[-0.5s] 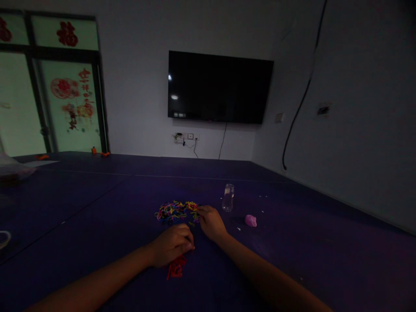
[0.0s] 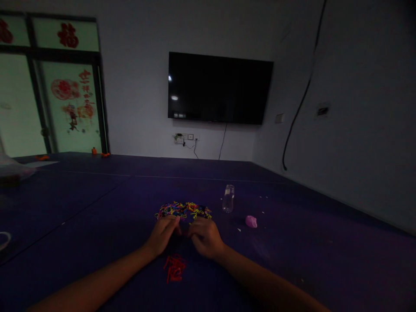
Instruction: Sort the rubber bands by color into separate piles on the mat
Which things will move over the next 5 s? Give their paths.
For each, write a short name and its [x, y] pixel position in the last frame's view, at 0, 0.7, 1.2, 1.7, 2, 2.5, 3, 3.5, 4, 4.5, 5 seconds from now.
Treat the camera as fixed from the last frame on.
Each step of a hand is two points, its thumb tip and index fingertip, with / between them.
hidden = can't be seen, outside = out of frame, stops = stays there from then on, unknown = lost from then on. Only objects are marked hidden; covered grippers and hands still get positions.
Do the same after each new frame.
left hand: [178, 216]/[181, 237] [181, 226]/[187, 220] [181, 225]/[185, 219] [180, 225]/[184, 222] [180, 226]/[184, 222] [178, 225]/[181, 221] [178, 225]/[181, 220] [178, 225]/[181, 222] [179, 224]/[182, 221] [180, 226]/[187, 220] [180, 226]/[189, 221]
right hand: [192, 235]/[185, 241] [196, 217]/[188, 212] [191, 217]/[188, 212] [191, 217]/[188, 218] [191, 219]/[192, 223] [197, 221]/[187, 213] [193, 223]/[186, 217] [191, 222]/[185, 217] [191, 221]/[186, 215] [190, 223]/[183, 215] [190, 223]/[182, 214]

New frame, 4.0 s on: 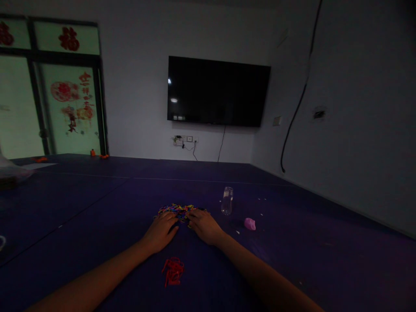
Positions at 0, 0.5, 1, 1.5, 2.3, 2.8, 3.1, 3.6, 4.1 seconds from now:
red rubber band: hidden hidden hidden hidden hidden hidden [179, 218] [177, 224] [180, 228]
left hand: [177, 227]/[181, 223] [179, 228]/[186, 223] [178, 229]/[188, 224] [174, 225]/[178, 227] [176, 222]/[176, 227] [173, 223]/[181, 219] [175, 224]/[180, 219] [175, 224]/[176, 227] [181, 229]/[180, 235]
right hand: [190, 224]/[185, 218] [189, 226]/[181, 217] [188, 226]/[181, 217] [196, 222]/[192, 223] [195, 228]/[185, 223] [196, 226]/[185, 219] [191, 230]/[178, 221] [187, 235]/[174, 228] [180, 230]/[177, 224]

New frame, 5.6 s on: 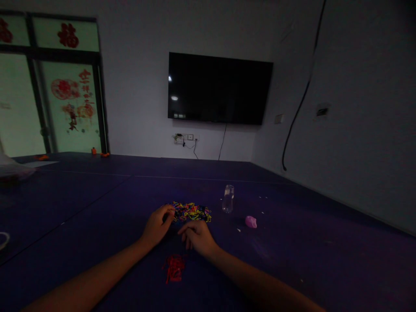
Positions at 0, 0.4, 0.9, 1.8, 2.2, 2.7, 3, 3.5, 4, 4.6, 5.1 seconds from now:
left hand: [173, 212]/[176, 212] [173, 213]/[176, 212] [178, 221]/[182, 219] [180, 225]/[184, 221] [180, 225]/[184, 221] [180, 225]/[184, 222] [180, 225]/[183, 225] [180, 225]/[184, 222] [180, 225]/[184, 222] [180, 225]/[183, 222] [181, 226]/[188, 219]
right hand: [184, 234]/[176, 238] [184, 233]/[176, 237] [178, 254]/[167, 259] [198, 213]/[195, 216] [196, 215]/[192, 213] [197, 214]/[192, 206] [205, 209]/[196, 202] [198, 216]/[191, 212] [197, 218]/[191, 212] [194, 220]/[187, 216] [192, 225]/[183, 219]

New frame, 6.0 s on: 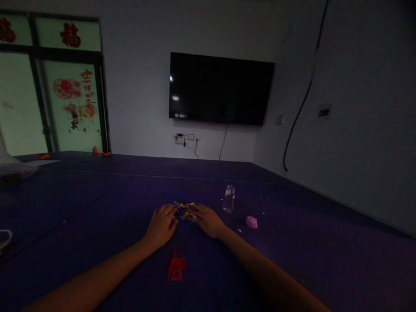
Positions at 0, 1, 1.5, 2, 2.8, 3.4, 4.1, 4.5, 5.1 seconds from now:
red rubber band: hidden hidden hidden hidden hidden hidden hidden [185, 223] [178, 240]
left hand: [175, 220]/[178, 212] [176, 222]/[180, 212] [176, 222]/[180, 213] [177, 222]/[182, 213] [180, 224]/[187, 215] [181, 225]/[189, 214] [180, 225]/[189, 217] [176, 217]/[181, 213] [178, 220]/[184, 216]
right hand: [193, 218]/[189, 214] [194, 216]/[190, 218] [192, 220]/[187, 214] [193, 219]/[188, 212] [192, 221]/[186, 213] [192, 222]/[185, 214] [191, 224]/[183, 216] [189, 225]/[184, 232] [179, 233]/[178, 241]

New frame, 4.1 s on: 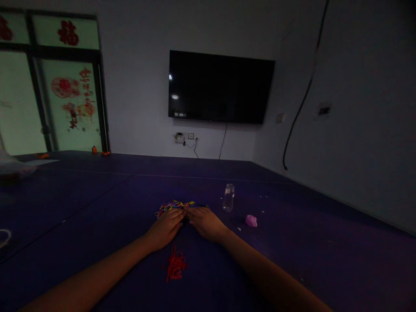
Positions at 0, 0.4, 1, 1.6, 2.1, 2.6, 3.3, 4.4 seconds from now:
red rubber band: hidden [184, 222] [177, 239] hidden hidden hidden hidden hidden
left hand: [180, 224]/[189, 216] [176, 217]/[181, 212] [177, 219]/[183, 215] [179, 222]/[185, 218] stops
right hand: [191, 223]/[183, 215] [188, 224]/[183, 231] [178, 232]/[177, 240] [200, 207]/[200, 216] [200, 208]/[199, 215] [196, 213]/[192, 211] [195, 210]/[189, 209] [195, 214]/[189, 215]

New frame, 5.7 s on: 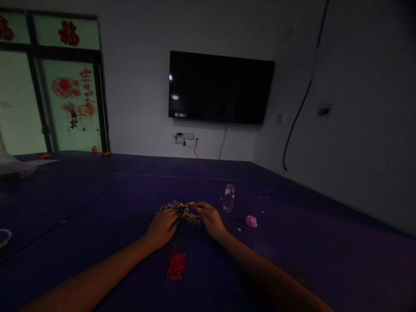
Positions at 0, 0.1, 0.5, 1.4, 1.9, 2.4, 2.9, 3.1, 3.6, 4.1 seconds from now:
red rubber band: [194, 206] [190, 213] [173, 250] hidden hidden hidden hidden hidden hidden hidden
right hand: [197, 209]/[190, 211] [194, 212]/[185, 219] [178, 235]/[174, 253] [185, 220]/[179, 229] [204, 214]/[200, 216] [203, 214]/[199, 214] [202, 216]/[198, 215] [202, 215]/[198, 214] [201, 214]/[196, 209] [201, 216]/[196, 214]

